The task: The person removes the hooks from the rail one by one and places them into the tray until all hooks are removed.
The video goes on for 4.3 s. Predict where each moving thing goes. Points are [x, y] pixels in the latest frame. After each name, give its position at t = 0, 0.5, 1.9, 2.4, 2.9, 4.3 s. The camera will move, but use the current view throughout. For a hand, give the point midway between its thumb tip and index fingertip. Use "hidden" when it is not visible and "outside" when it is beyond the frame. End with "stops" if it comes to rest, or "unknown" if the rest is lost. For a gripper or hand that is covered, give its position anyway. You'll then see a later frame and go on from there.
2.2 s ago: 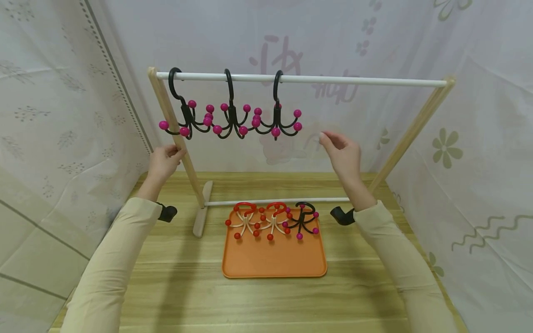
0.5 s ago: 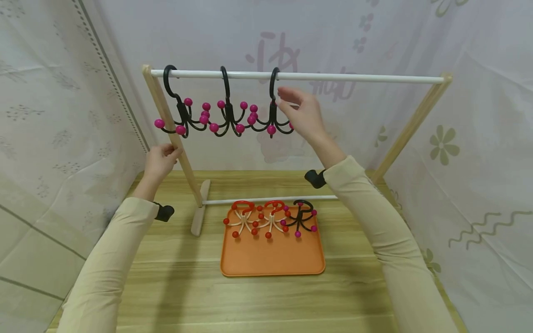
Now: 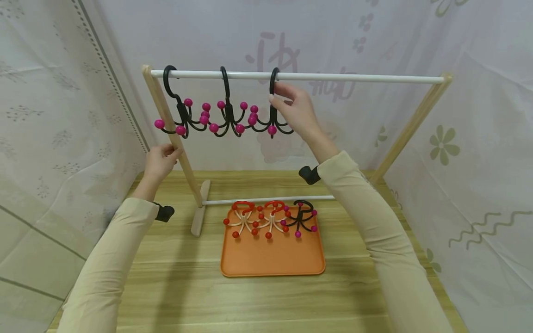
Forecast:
black hook with pink balls: [273, 111] [278, 111] [287, 100] [290, 112] [292, 138] [265, 213]
right hand: [262, 89] [269, 87] [290, 73] [295, 86] [297, 117] [267, 204]

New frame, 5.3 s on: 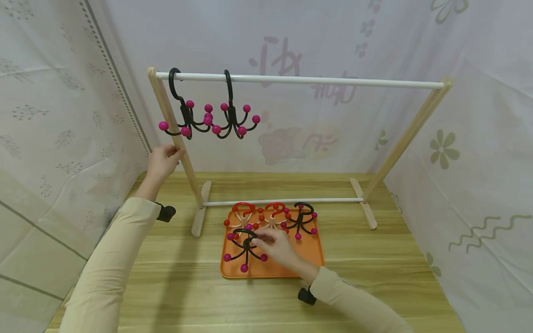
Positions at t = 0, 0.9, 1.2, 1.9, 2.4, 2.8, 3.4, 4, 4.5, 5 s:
right hand: [246, 240] [241, 244] [240, 243] [244, 239] [252, 211] [251, 172] [247, 137] [237, 109] [227, 95] [223, 90]

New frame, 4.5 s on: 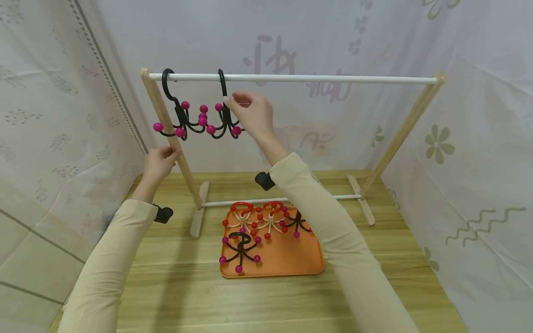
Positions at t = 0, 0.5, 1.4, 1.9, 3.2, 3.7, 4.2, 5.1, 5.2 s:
black hook with pink balls: [226, 113] [226, 113] [228, 113] [236, 109] [257, 117] [267, 152] [276, 188] [277, 235] [276, 236]
right hand: [221, 95] [217, 90] [220, 87] [229, 83] [256, 93] [268, 134] [277, 174] [277, 227] [276, 229]

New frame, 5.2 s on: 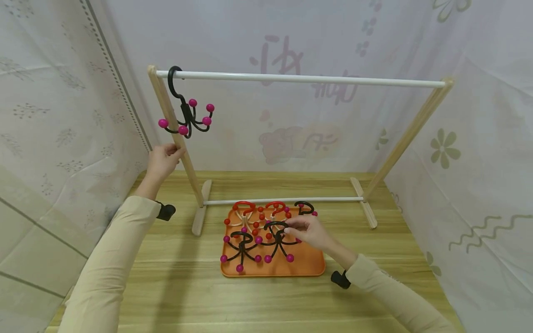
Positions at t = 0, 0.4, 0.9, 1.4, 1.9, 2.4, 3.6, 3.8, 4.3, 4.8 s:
black hook with pink balls: [278, 237] [274, 241] [274, 244] [278, 241] [279, 246] stops
right hand: [278, 230] [274, 235] [275, 238] [280, 237] [281, 243] [281, 245] [285, 166] [274, 155] [256, 130] [237, 110]

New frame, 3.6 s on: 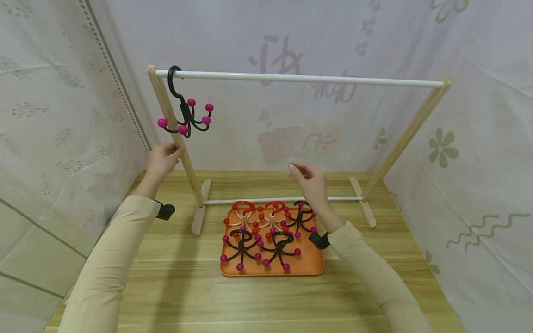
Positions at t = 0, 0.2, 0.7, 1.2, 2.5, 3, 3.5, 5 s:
right hand: [284, 166] [273, 154] [255, 130] [236, 110] [179, 92] [168, 89] [164, 88] [173, 89]

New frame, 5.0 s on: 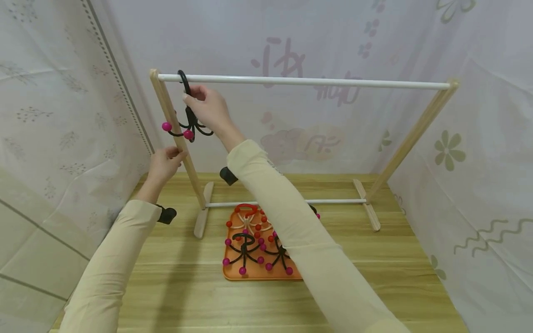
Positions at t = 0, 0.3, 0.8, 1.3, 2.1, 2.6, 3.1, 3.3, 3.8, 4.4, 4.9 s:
black hook with pink balls: [192, 115] [200, 114] [208, 105] [227, 115] [260, 155] [286, 178] [301, 199] [306, 211] [319, 233] [316, 251] [313, 252]
right hand: [175, 93] [184, 88] [197, 81] [220, 91] [258, 136] [286, 162] [304, 185] [311, 197] [322, 223] [318, 243] [313, 244]

